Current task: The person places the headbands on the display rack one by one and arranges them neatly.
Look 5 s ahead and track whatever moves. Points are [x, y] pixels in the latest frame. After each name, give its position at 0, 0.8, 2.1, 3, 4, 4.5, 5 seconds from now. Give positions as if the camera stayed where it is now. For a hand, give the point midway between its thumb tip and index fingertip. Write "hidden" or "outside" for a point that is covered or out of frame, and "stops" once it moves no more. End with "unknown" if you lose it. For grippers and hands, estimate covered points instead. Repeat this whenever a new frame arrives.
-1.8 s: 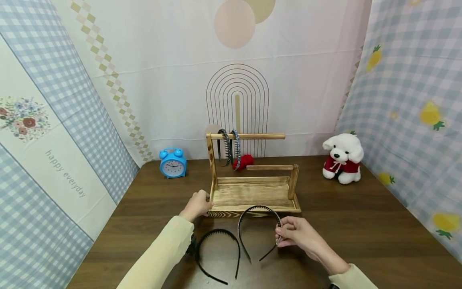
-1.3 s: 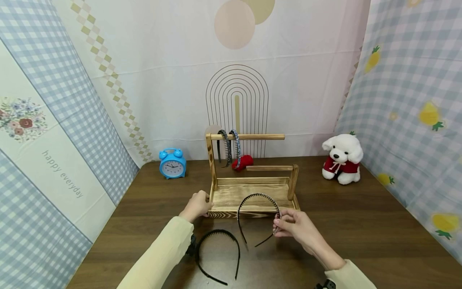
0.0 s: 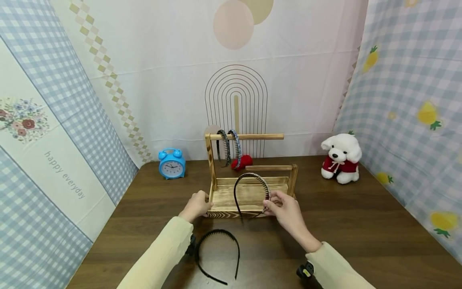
black headband with rhinestones: [251, 194] [248, 184] [258, 177] [268, 177] [281, 178] stops
right hand: [266, 200] [259, 191] [265, 185] [274, 186] [285, 186] stops

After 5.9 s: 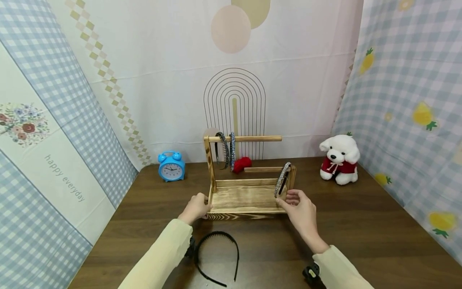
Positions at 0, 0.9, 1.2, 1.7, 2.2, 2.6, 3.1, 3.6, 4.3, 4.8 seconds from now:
plain black toothed headband: [217, 256] [217, 256] [217, 256] [217, 256] [217, 256] [216, 256] [220, 258] [222, 259] [227, 247] [235, 230]
right hand: [284, 195] [269, 208] [262, 213] [245, 233] [237, 247] [237, 249] [237, 248] [237, 250] [244, 238] [251, 228]

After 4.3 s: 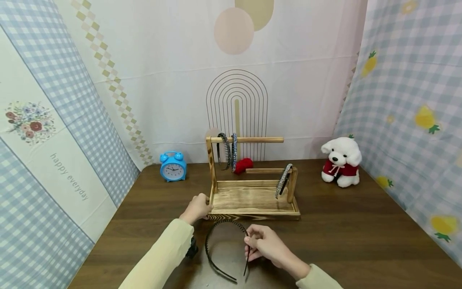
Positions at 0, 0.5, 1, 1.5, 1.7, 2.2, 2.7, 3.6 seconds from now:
plain black toothed headband: [227, 247] [236, 230] [242, 213] [245, 202] [245, 200] [245, 192] [247, 186] [259, 185]
right hand: [245, 239] [252, 228] [257, 216] [257, 208] [257, 205] [256, 197] [255, 193] [262, 190]

